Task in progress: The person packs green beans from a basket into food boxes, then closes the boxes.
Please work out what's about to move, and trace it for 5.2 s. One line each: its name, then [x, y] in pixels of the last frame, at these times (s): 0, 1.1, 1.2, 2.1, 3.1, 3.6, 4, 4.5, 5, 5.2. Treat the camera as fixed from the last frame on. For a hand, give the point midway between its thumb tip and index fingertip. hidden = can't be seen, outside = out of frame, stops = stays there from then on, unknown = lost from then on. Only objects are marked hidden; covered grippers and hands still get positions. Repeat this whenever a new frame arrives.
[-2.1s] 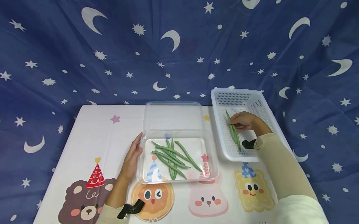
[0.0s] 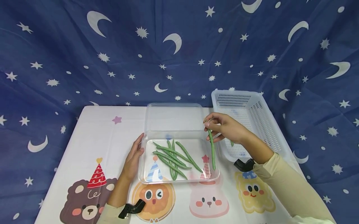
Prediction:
green bean: [213, 149] [199, 149] [199, 150] [185, 157] stops
green bean: [232, 142] [232, 142] [232, 142] [232, 142] [232, 142] [232, 142] [232, 142] [232, 142] [228, 133] [229, 132]
right hand: [204, 124] [194, 128] [193, 128] [191, 132] [214, 116] [229, 109] [229, 112] [225, 117] [223, 121] [222, 122]

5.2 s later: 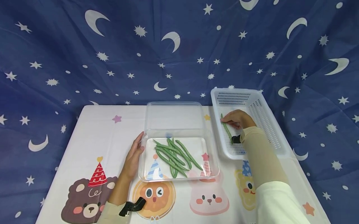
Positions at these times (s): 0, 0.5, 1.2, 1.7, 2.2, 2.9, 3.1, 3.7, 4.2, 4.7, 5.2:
green bean: [227, 129] [227, 129] [227, 128] [230, 123] [230, 120] [221, 124] [216, 126] [207, 134] [207, 137] [196, 146] [190, 157]
right hand: [222, 120] [222, 122] [223, 121] [227, 117] [227, 111] [215, 114] [210, 116] [200, 124] [200, 126] [199, 130] [200, 130]

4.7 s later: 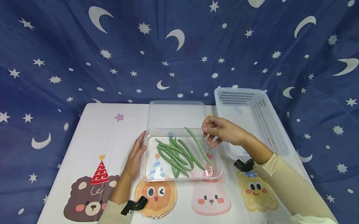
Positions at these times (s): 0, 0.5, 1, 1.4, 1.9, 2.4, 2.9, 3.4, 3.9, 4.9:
green bean: [199, 146] [193, 157] stops
translucent plastic box lid: [177, 117] [177, 117] [177, 117] [177, 117] [177, 117] [177, 117] [177, 117] [177, 115] [179, 107] [186, 126]
left hand: [145, 138] [145, 138] [145, 138] [143, 138] [138, 126] [144, 112] [149, 108] [154, 113] [150, 101] [143, 120]
right hand: [202, 130] [203, 130] [207, 129] [213, 122] [216, 121] [211, 114] [197, 105] [198, 103] [205, 96] [225, 116]

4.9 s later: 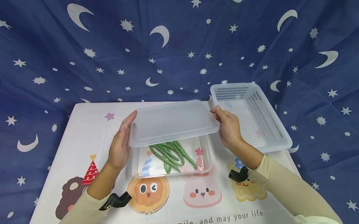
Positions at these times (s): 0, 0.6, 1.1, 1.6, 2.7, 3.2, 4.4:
translucent plastic box lid: [173, 123] [171, 130] [170, 145] [172, 144] [171, 142] stops
left hand: [131, 118] [146, 140] [149, 162] [152, 161] [151, 156] [159, 149] [159, 140]
right hand: [213, 111] [202, 122] [193, 151] [192, 155] [190, 154] [182, 143] [179, 134]

